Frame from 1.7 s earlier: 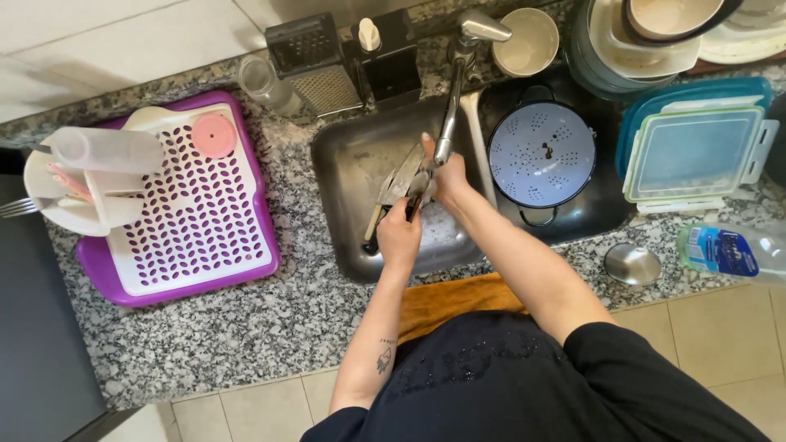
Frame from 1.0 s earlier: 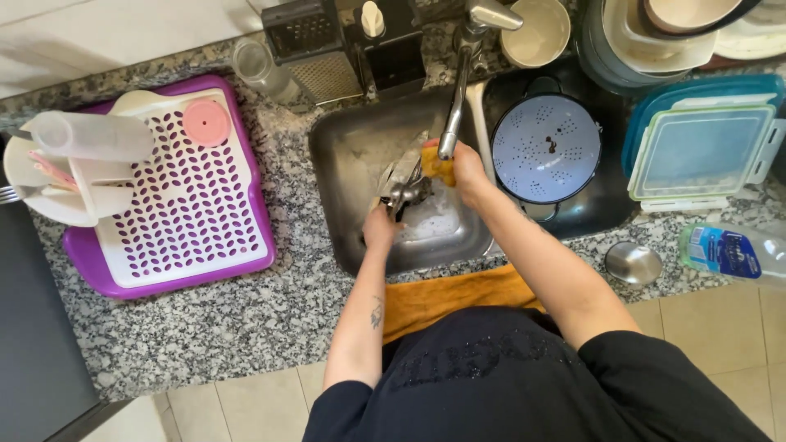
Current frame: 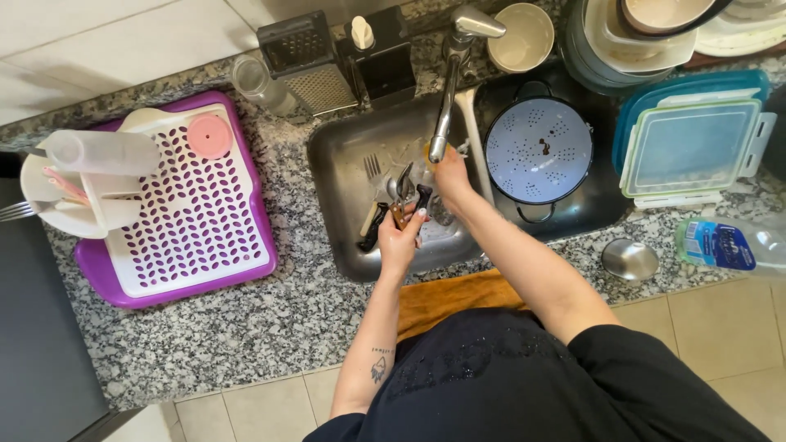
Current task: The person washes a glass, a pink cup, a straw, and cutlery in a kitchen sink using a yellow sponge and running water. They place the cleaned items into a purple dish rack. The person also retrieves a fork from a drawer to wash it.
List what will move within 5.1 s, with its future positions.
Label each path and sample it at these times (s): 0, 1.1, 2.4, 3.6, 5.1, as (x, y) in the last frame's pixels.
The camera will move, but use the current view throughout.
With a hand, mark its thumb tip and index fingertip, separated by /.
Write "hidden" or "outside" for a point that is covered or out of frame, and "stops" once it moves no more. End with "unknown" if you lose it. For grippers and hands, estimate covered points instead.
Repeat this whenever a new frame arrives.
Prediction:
yellow sponge: (430, 152) (410, 162) (421, 166) (404, 163) (411, 189)
bunch of cutlery: (404, 198) (386, 212) (367, 185) (372, 186) (380, 199)
large black-handled knife: (383, 214) (383, 214) (383, 214) (391, 193) (399, 166)
left hand: (422, 212)/(414, 208) (400, 222)/(395, 216) (376, 207)/(364, 205) (398, 195)/(395, 190) (403, 228)/(381, 219)
right hand: (434, 143)/(427, 152) (403, 150)/(410, 166) (416, 151)/(417, 155) (394, 169)/(405, 156) (416, 170)/(403, 180)

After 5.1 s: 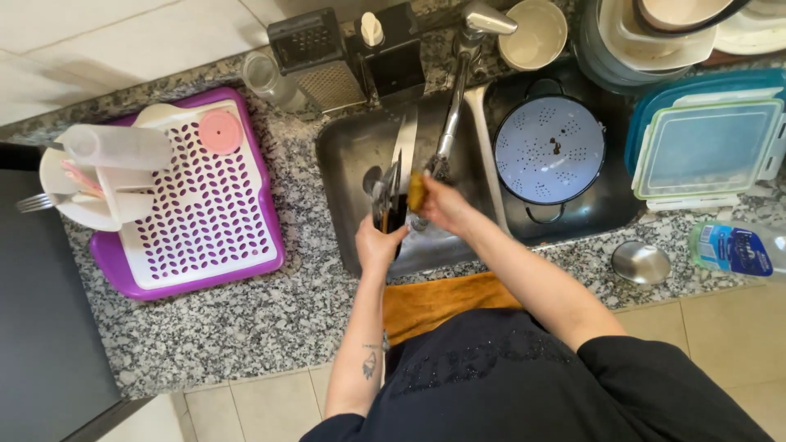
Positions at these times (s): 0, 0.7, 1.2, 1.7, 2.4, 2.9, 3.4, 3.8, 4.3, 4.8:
yellow sponge: (416, 190) (409, 192) (435, 171) (417, 191) (429, 147) (409, 147) stops
bunch of cutlery: (386, 200) (424, 232) (367, 235) (378, 215) (373, 241) (378, 231) (366, 242) (361, 249) (364, 263) (377, 300)
large black-handled knife: (403, 169) (406, 179) (396, 210) (405, 188) (411, 217) (401, 202) (434, 174) (389, 159) (463, 178) (371, 164)
left hand: (408, 230)/(386, 220) (404, 260)/(395, 246) (395, 256)/(387, 245) (393, 236)/(403, 227) (395, 265)/(395, 251) (414, 259)/(384, 246) (397, 251)/(386, 250) (392, 257)/(381, 255) (398, 276)/(385, 271) (413, 312)/(399, 308)
right hand: (422, 172)/(409, 181) (393, 195)/(400, 203) (441, 161)/(428, 166) (400, 188)/(403, 200) (410, 132)/(424, 145) (416, 207)/(410, 224) (453, 167)/(454, 201) (411, 173)/(422, 161) (506, 206)/(514, 174) (402, 162)/(401, 168)

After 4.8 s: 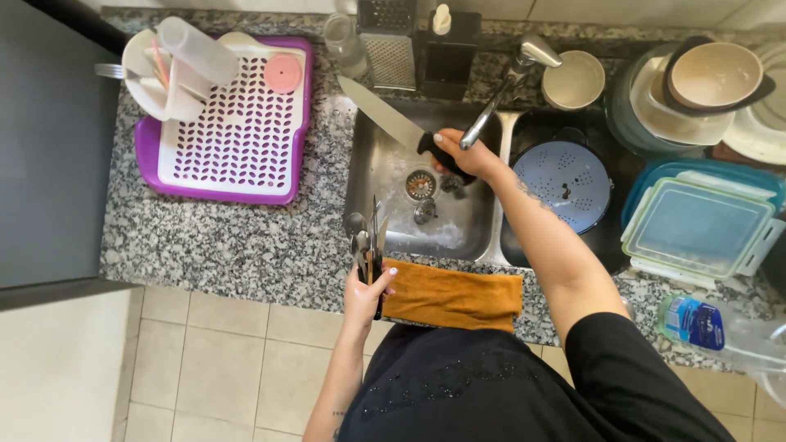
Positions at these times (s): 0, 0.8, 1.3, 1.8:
bunch of cutlery: (367, 248) (312, 207) (230, 175) (247, 137)
large black-handled knife: (405, 130) (486, 180) (315, 163) (264, 137)
left hand: (396, 270)/(384, 264) (325, 234)/(320, 225) (245, 190)/(246, 190) (256, 152)/(252, 150)
right hand: (432, 139)/(429, 146) (507, 213)/(516, 204) (312, 184)/(325, 161) (259, 144)/(272, 120)

